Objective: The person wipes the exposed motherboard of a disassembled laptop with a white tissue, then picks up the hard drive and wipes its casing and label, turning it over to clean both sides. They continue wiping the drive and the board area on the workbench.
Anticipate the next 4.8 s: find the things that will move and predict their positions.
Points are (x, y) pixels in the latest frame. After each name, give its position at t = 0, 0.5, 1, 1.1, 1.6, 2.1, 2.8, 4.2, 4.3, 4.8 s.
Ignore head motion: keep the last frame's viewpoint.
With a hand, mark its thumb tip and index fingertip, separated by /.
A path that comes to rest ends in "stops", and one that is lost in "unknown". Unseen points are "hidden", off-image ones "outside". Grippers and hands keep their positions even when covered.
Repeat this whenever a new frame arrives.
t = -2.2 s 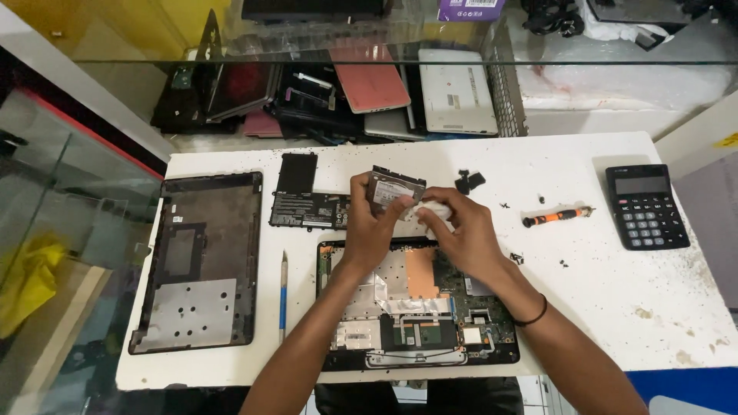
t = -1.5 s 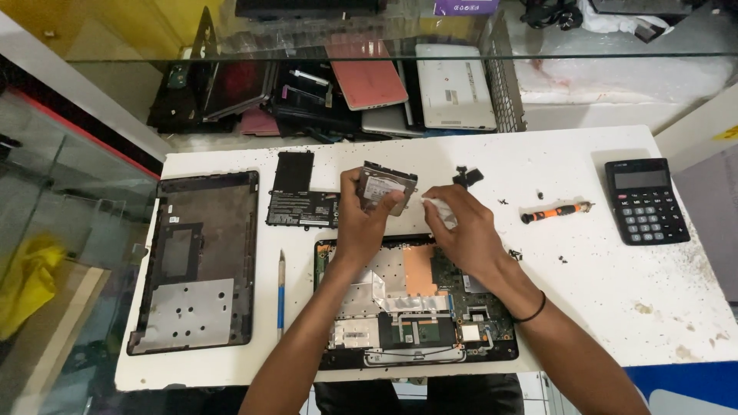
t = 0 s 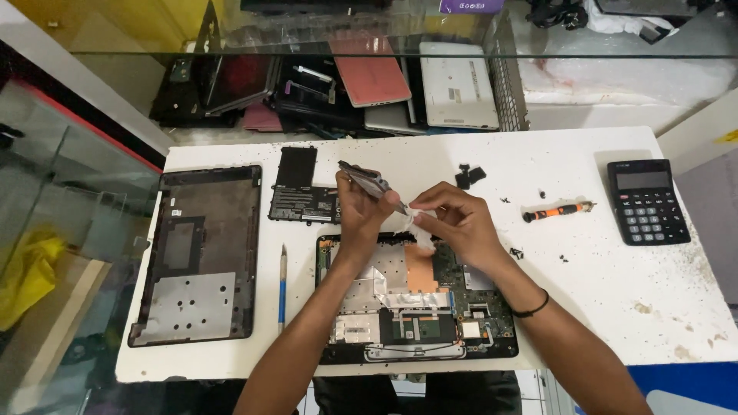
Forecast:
2.5-inch laptop hard drive: (371, 187) (372, 189) (374, 194) (379, 193) (379, 191) (376, 189) (393, 196) (407, 216) stops
crumpled white tissue: (419, 228) (421, 231) (399, 235) (398, 236) (410, 214) (411, 213) (395, 225) (402, 219) (414, 208) (420, 205)
left hand: (401, 194)/(367, 179) (404, 202)/(369, 175) (355, 199)/(395, 155) (349, 200)/(398, 155) (333, 180)/(396, 154) (330, 176)/(389, 151) (353, 189)/(411, 172) (372, 199)/(430, 171) (363, 205)/(430, 176) (383, 204)/(442, 172)
right hand: (413, 219)/(413, 208) (413, 220)/(414, 214) (399, 230)/(396, 221) (395, 228)/(396, 216) (410, 205)/(408, 200) (413, 209)/(406, 202) (399, 230)/(391, 225) (411, 217)/(402, 212) (427, 206)/(417, 198) (431, 203)/(424, 195)

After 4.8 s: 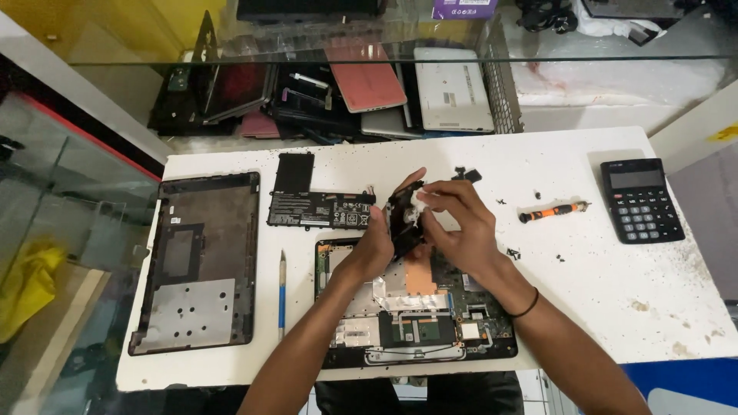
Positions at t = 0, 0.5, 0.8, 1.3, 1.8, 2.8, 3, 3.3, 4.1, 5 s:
2.5-inch laptop hard drive: (406, 217) (408, 216) (405, 200) (409, 196) (390, 185) (384, 209) (378, 209) (384, 215) (407, 205) (394, 198)
crumpled white tissue: (416, 206) (413, 205) (406, 205) (414, 200) (413, 205) (423, 223) (437, 223) (433, 242) (441, 209) (439, 201)
left hand: (379, 206)/(437, 174) (389, 198)/(420, 172) (382, 191)/(396, 188) (393, 190)/(409, 186) (369, 180)/(386, 179) (395, 206)/(385, 191) (371, 218)/(363, 192) (378, 245)/(376, 196) (429, 212)/(415, 201) (419, 202)/(389, 207)
right hand: (428, 205)/(420, 197) (424, 203)/(418, 197) (416, 210)/(407, 204) (425, 203)/(417, 197) (420, 205)/(411, 195) (428, 210)/(422, 208) (435, 204)/(415, 213) (414, 218)/(400, 231) (436, 190)/(435, 184) (422, 200)/(427, 192)

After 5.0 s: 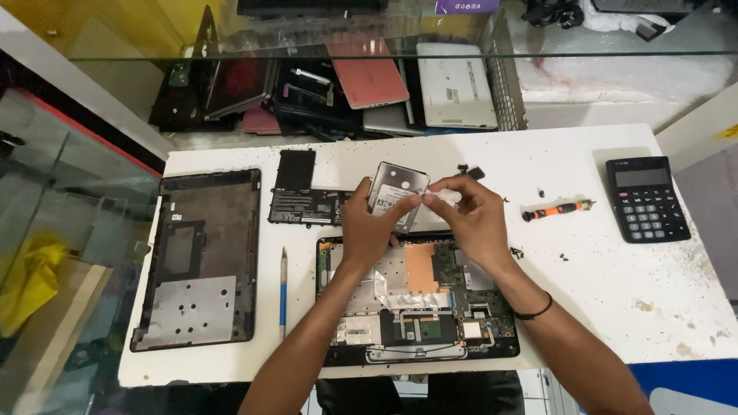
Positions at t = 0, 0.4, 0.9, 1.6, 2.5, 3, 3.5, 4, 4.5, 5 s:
2.5-inch laptop hard drive: (397, 196) (392, 193) (390, 192) (398, 193) (398, 193) (397, 193) (403, 197) (404, 195) (392, 190) (378, 185)
crumpled white tissue: (442, 199) (437, 211) (446, 199) (440, 202) (442, 200) (447, 188) (453, 195) (445, 197) (466, 174) (462, 184)
left hand: (422, 200)/(391, 205) (415, 192)/(389, 199) (406, 189)/(388, 195) (411, 187)/(396, 196) (410, 190)/(395, 196) (411, 193)/(396, 200) (415, 201)/(407, 188) (419, 199)/(404, 206) (407, 189)/(397, 179) (393, 183)/(381, 177)
right hand: (424, 198)/(430, 190) (418, 204)/(424, 190) (437, 193)/(441, 177) (429, 198)/(424, 194) (425, 198)/(423, 191) (432, 189)/(436, 174) (436, 186)/(434, 176) (437, 187)/(436, 179) (455, 170)/(456, 160) (445, 180)/(442, 171)

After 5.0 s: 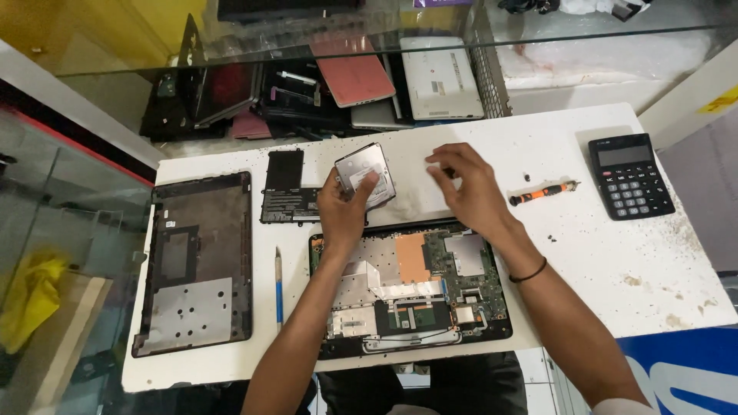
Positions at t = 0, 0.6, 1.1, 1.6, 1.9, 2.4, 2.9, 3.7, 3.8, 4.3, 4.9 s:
2.5-inch laptop hard drive: (366, 178) (373, 180) (372, 180) (375, 182) (377, 183) (377, 183) (378, 184) (377, 183) (378, 184) (379, 184) (387, 188)
black rubber drive bracket: hidden (451, 169) (442, 169) (437, 178) (450, 163) (448, 162) (456, 162) (452, 171) (452, 170) (435, 162) (423, 177)
left hand: (379, 175)/(368, 170) (388, 180)/(376, 171) (387, 178)/(375, 169) (388, 181)/(377, 171) (386, 180)/(377, 170) (388, 181)/(378, 170) (389, 183)/(379, 170) (390, 183)/(379, 171) (390, 182)/(379, 171) (393, 183)/(382, 171) (405, 189)/(394, 178)
right hand: (431, 169)/(427, 161) (458, 172)/(456, 164) (452, 177)/(450, 165) (444, 186)/(437, 178) (450, 168)/(448, 162) (446, 165)/(448, 159) (452, 168)/(455, 167) (457, 177)/(456, 171) (458, 175)/(455, 169) (433, 170)/(431, 168) (418, 176)/(416, 173)

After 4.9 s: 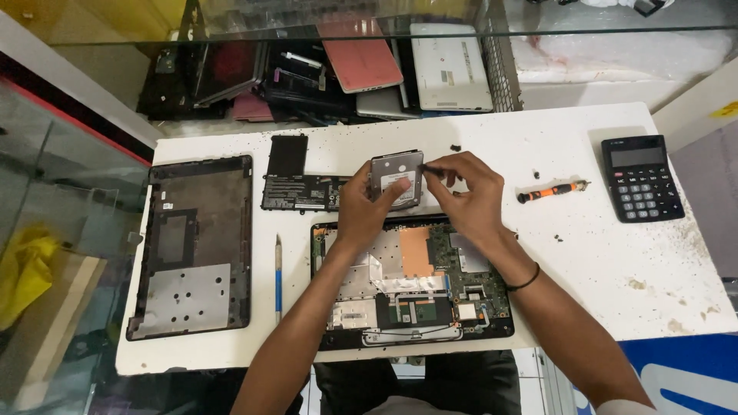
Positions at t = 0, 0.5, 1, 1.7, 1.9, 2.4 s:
black rubber drive bracket: (432, 171) (421, 171) (432, 164) (448, 157) (433, 162) (422, 165)
left hand: (415, 182)/(403, 170) (405, 175)/(391, 183) (412, 183)/(400, 188) (405, 180)/(392, 186) (409, 179)/(396, 184) (409, 178)/(398, 168)
right hand: (427, 169)/(426, 166) (422, 175)/(418, 168) (434, 168)/(430, 163) (449, 163)/(452, 156) (440, 166)/(436, 157) (421, 177)/(425, 161)

